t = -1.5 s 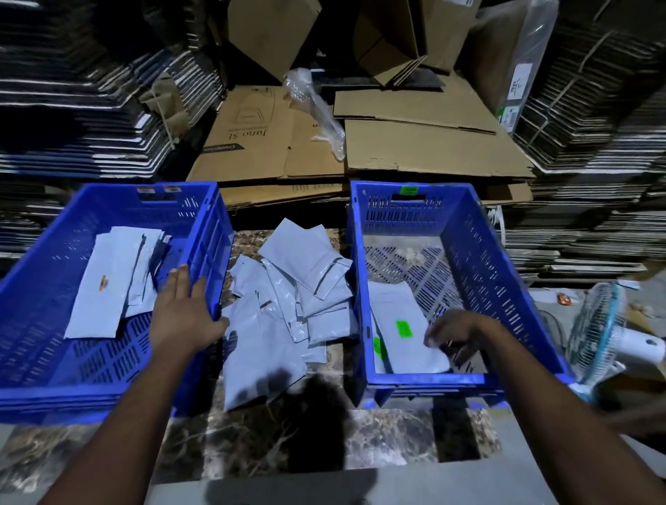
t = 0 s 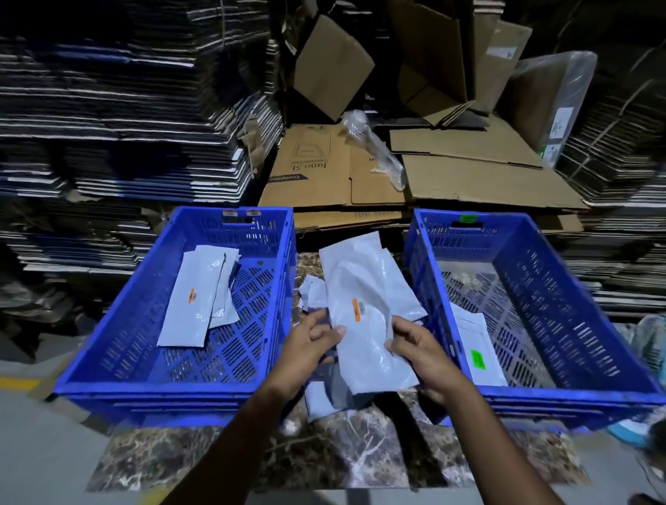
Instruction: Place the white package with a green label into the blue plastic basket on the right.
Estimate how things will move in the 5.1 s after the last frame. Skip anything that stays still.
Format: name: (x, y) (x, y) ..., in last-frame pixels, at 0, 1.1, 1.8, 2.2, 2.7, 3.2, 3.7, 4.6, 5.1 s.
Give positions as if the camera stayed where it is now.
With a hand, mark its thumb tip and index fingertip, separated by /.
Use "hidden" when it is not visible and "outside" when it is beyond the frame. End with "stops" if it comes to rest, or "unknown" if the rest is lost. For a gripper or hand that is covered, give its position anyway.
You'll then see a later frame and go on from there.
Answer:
white package with orange label: (362, 312) (242, 302) (194, 339) (194, 339) (194, 339) (194, 339) (194, 339) (221, 340) (205, 342)
stack of white packages with orange labels: (198, 294) (198, 294) (201, 277) (217, 289) (213, 288) (210, 287) (198, 305) (177, 316) (161, 327)
left hand: (340, 330)/(339, 314) (213, 309)/(221, 311) (196, 289)/(195, 276) (217, 284)/(217, 250) (232, 270)/(219, 261) (219, 276)/(210, 275) (219, 279)/(209, 289) (209, 353)/(220, 337) (191, 384)/(199, 343)
right hand: (384, 343)/(372, 323) (307, 331)/(300, 323) (260, 327)/(274, 293) (267, 330)/(275, 295) (278, 328)/(270, 296) (276, 332)/(269, 296) (276, 329)/(271, 300) (264, 316)/(263, 290) (264, 317)/(264, 292)

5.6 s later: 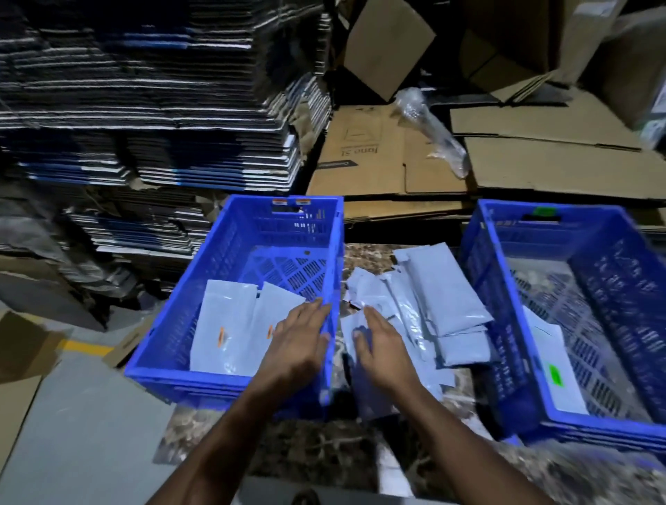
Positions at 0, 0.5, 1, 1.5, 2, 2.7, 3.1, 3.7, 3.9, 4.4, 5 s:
white package with orange label and black strip: (401, 349) (376, 355) (384, 306) (427, 338) (373, 325) (283, 333) (297, 338) stops
white package with orange label: hidden hidden hidden hidden hidden (383, 360) (385, 348) (394, 332) (396, 350) (420, 339) (312, 313)
left hand: (329, 332)/(328, 301) (369, 350)/(352, 311) (359, 336)/(370, 334) (409, 339)/(387, 299) (347, 338)/(345, 302) (272, 346)/(262, 320) (353, 335)/(340, 298) (341, 322)/(346, 316) (350, 330)/(375, 327) (406, 363)/(377, 315) (298, 331)/(286, 299)
right hand: (358, 332)/(364, 309) (383, 371)/(400, 368) (419, 346)/(414, 335) (466, 334)/(452, 321) (396, 343)/(399, 307) (305, 360)/(314, 325) (392, 384)/(406, 372) (425, 366)/(418, 345) (456, 357)/(434, 343) (459, 349)/(453, 314) (365, 338)/(361, 314)

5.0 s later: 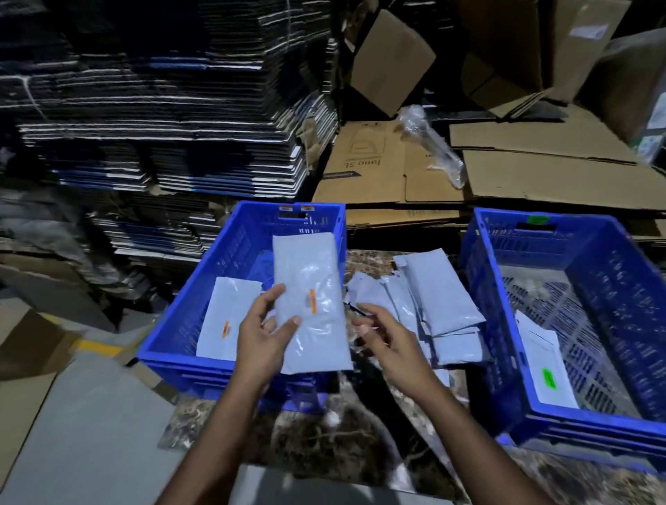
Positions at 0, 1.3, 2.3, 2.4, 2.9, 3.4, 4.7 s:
white package with orange label: (311, 302) (277, 323) stops
white package with orange label and black strip: (441, 292) (440, 288) (410, 322) (409, 321) (367, 330) (256, 291) (303, 321)
left hand: (298, 319)/(288, 290) (352, 318)/(351, 291) (385, 334)/(377, 308) (388, 335)/(374, 306) (362, 338)/(357, 313) (257, 312)/(233, 317) (340, 316)/(332, 291)
right hand: (359, 327)/(356, 306) (446, 319)/(447, 307) (436, 359)/(421, 333) (430, 349)/(420, 327) (410, 315)/(396, 297) (291, 355)/(302, 329) (445, 316)/(447, 310)

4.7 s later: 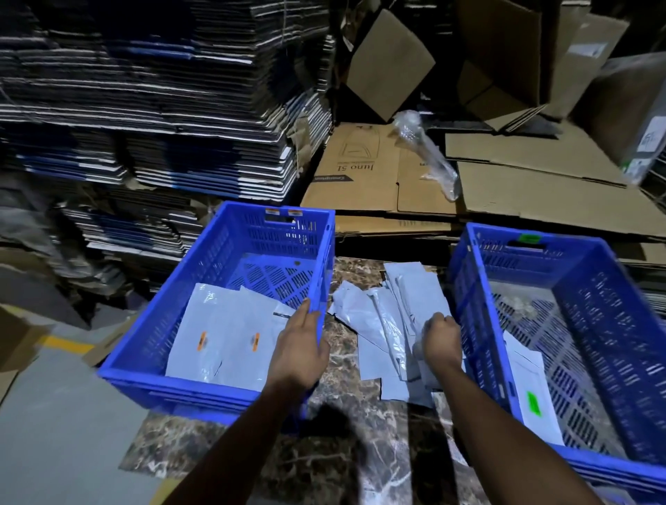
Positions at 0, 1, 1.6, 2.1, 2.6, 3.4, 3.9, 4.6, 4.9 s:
white package with orange label and black strip: (427, 307) (365, 328) (380, 339) (396, 350) (404, 375) (242, 322) (244, 336) stops
left hand: (323, 335)/(316, 307) (367, 332)/(365, 329) (374, 345)/(369, 322) (353, 346)/(363, 329) (368, 374)/(355, 328) (220, 327)/(230, 308) (311, 322)/(309, 303) (329, 342)/(327, 312) (329, 341)/(327, 313)
right hand: (431, 335)/(434, 329) (410, 376)/(412, 376) (424, 368)/(418, 346) (441, 365)/(466, 322) (427, 367)/(422, 318) (285, 355)/(301, 320) (329, 348)/(335, 323) (427, 328)/(427, 323) (414, 341)/(425, 321)

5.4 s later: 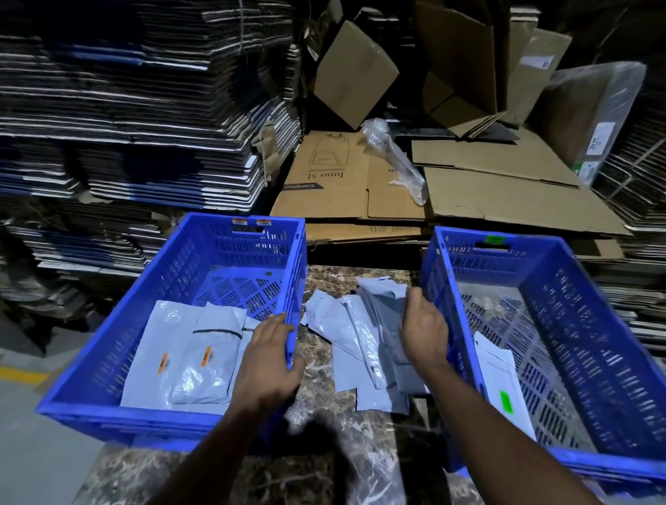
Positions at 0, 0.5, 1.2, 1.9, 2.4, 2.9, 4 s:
white package with green label and black strip: (395, 328) (369, 392) (400, 387) (540, 343) (524, 391) (509, 388) (509, 388)
white package with green label: hidden hidden hidden (428, 328) (428, 328) (409, 329) (356, 364)
left hand: (299, 353)/(294, 326) (342, 382)/(339, 361) (373, 395)/(361, 342) (488, 384)/(483, 345) (487, 383)/(480, 346) (334, 344)/(328, 311) (334, 349)/(337, 342)
right hand: (413, 313)/(412, 309) (414, 314)/(411, 317) (414, 399)/(416, 353) (549, 366)/(559, 315) (536, 368)/(523, 340) (410, 343)/(406, 331) (386, 398)/(391, 401)

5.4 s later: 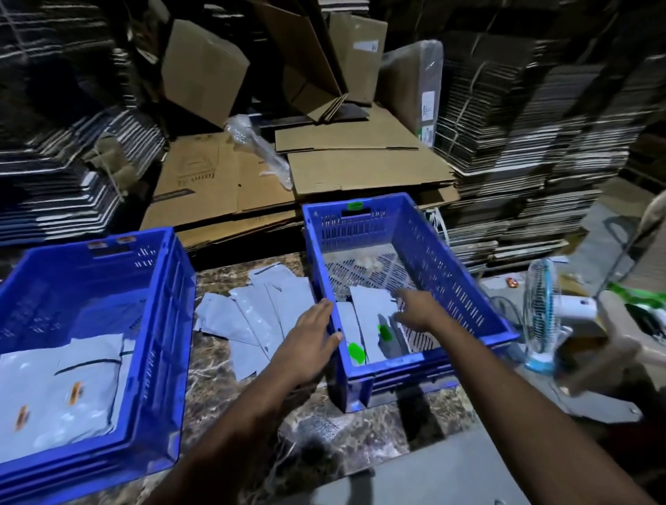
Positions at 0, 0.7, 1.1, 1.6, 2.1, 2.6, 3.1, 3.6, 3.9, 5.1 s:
white package with green label: (379, 325) (356, 331) stops
white package with green label and black strip: (295, 304) (295, 304) (289, 312) (220, 319) (213, 336) (331, 277) (395, 325) stops
white package with green label: hidden hidden hidden hidden hidden (278, 304) (278, 304) (278, 304) (273, 306) (220, 344)
left hand: (341, 330)/(331, 298) (183, 362)/(182, 339) (178, 356)/(179, 330) (177, 341)/(178, 323) (205, 342)/(195, 311) (295, 320)/(295, 298) (348, 337)/(336, 302) (259, 318)/(245, 288) (176, 344)/(160, 322) (204, 354)/(202, 338)
right hand: (394, 314)/(394, 294) (272, 335)/(275, 328) (295, 334)/(294, 317) (261, 335)/(244, 308) (232, 373)/(229, 326) (337, 307)/(346, 263) (416, 326)/(420, 299) (324, 299)/(318, 281) (271, 335)/(272, 324) (262, 358)/(266, 316)

